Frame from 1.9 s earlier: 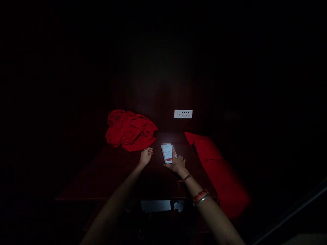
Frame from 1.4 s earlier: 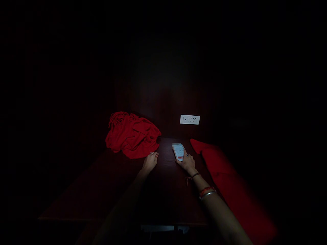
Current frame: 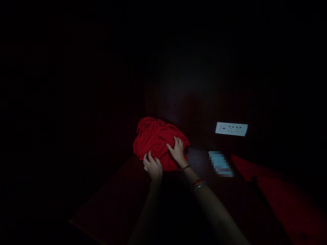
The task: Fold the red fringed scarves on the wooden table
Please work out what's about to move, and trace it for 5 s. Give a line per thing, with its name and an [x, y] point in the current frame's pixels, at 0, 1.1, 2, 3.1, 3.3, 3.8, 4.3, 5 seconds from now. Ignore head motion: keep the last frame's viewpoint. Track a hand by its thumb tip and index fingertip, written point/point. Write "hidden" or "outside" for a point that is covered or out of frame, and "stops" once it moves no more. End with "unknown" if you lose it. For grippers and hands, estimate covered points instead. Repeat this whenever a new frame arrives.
red fringed scarf: [163, 155] [193, 178] [200, 163] [200, 168] [197, 169] [197, 172] [204, 181] [183, 177]
left hand: [155, 158]/[150, 152] [160, 158]/[154, 150] [167, 160]/[161, 151] [173, 166]/[169, 154] [169, 165]/[169, 156] [198, 174]/[195, 158] [180, 169]/[173, 155] [164, 159]/[157, 149]
right hand: [169, 144]/[174, 137] [238, 171]/[239, 166] [250, 174]/[250, 168] [248, 177]/[250, 173] [229, 176]/[231, 172] [213, 175]/[208, 170] [254, 178]/[244, 168] [198, 166]/[198, 158]

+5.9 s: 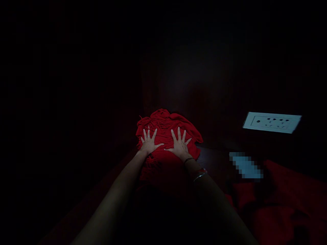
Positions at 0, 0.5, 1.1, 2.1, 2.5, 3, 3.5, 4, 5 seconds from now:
red fringed scarf: [171, 180] [171, 180] [171, 180] [205, 193] [205, 201] [206, 208] [203, 199] [206, 198] [208, 200]
pile of red scarves: [167, 134] [167, 136] [169, 141] stops
left hand: [163, 144]/[155, 130] [159, 145]/[154, 135] [149, 158]/[142, 146] [178, 187]/[180, 181] [177, 182]/[174, 167] [198, 204]/[201, 193] [196, 197]/[197, 181] [203, 225]/[193, 181] outside/[227, 234]
right hand: [166, 148]/[172, 130] [165, 151]/[172, 134] [185, 169]/[192, 149] [289, 214]/[280, 192] [290, 242]/[264, 223] outside/[257, 215] outside/[244, 228] [270, 240]/[260, 231] outside

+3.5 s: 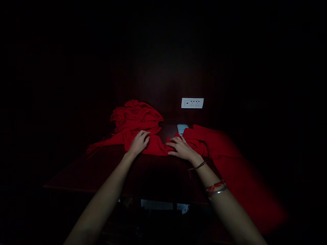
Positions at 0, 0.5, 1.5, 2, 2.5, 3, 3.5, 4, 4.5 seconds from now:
red fringed scarf: [159, 147] [162, 148] [162, 147] [162, 145] [164, 146] [164, 146] [162, 144] [161, 141] [159, 140]
left hand: [148, 138]/[150, 133] [154, 152]/[152, 137] [157, 155]/[160, 148] [158, 148]/[159, 142] [158, 145]/[161, 142] [160, 145]/[162, 143] [156, 139]/[156, 135] [150, 133]/[150, 133] [129, 130]/[129, 127]
right hand: [169, 151]/[167, 144] [174, 144]/[174, 145] [169, 154]/[168, 155] [166, 153]/[170, 150] [168, 143]/[170, 145] [168, 142]/[170, 144] [165, 147]/[165, 142] [172, 141]/[172, 141] [176, 141]/[174, 140]

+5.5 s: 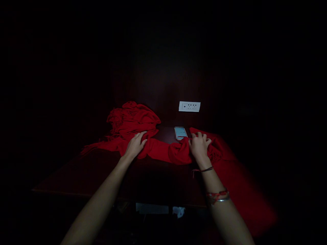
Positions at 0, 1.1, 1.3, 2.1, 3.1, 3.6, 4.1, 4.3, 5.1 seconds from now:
red fringed scarf: [163, 150] [168, 148] [161, 152] [161, 149] [160, 150] [136, 137] [159, 147] [169, 134] [149, 144]
left hand: [147, 139]/[147, 132] [154, 145]/[156, 142] [155, 146]/[157, 144] [154, 152]/[158, 150] [146, 139]/[148, 139] [107, 102]/[109, 102] [156, 149]/[159, 141] [151, 147]/[154, 142] [177, 146]/[181, 141]
right hand: [189, 140]/[190, 135] [192, 137]/[192, 131] [170, 150]/[169, 144] [167, 151]/[167, 152] [179, 144]/[177, 143] [180, 139]/[180, 131] [198, 117]/[197, 115] [197, 115]/[195, 108] [203, 159]/[202, 158]

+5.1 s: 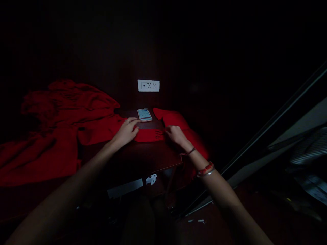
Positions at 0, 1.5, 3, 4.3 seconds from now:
red fringed scarf: [105, 131] [113, 130] [110, 131] [116, 132]
left hand: [139, 126]/[143, 121] [171, 137]/[176, 141] [107, 133]/[104, 128] [106, 133]/[107, 126]
right hand: [164, 132]/[164, 132] [184, 153]/[179, 149] [122, 132]/[126, 123] [146, 125]/[145, 126]

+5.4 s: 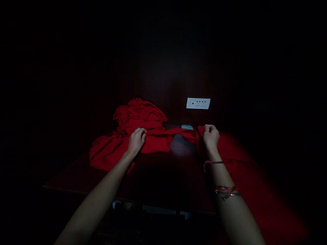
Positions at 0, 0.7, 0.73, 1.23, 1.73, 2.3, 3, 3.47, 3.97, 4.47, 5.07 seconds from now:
red fringed scarf: [159, 140] [161, 145] [161, 145] [161, 147] [162, 148] [163, 146] [161, 107] [169, 142] [172, 125] [167, 131] [161, 140]
left hand: [145, 134]/[147, 134] [161, 144]/[160, 144] [161, 144]/[161, 144] [161, 145]/[159, 143] [159, 143]/[159, 142] [154, 143]/[156, 142] [129, 92]/[123, 93] [177, 131]/[177, 132] [156, 100]/[158, 104] unknown
right hand: [205, 126]/[202, 128] [166, 145]/[164, 142] [166, 145]/[164, 141] [165, 144]/[162, 137] [164, 144]/[163, 142] [172, 138]/[169, 137] [206, 114]/[206, 117] [184, 125]/[184, 128] [203, 118]/[200, 120] [190, 125]/[187, 121] [186, 123]/[186, 122]

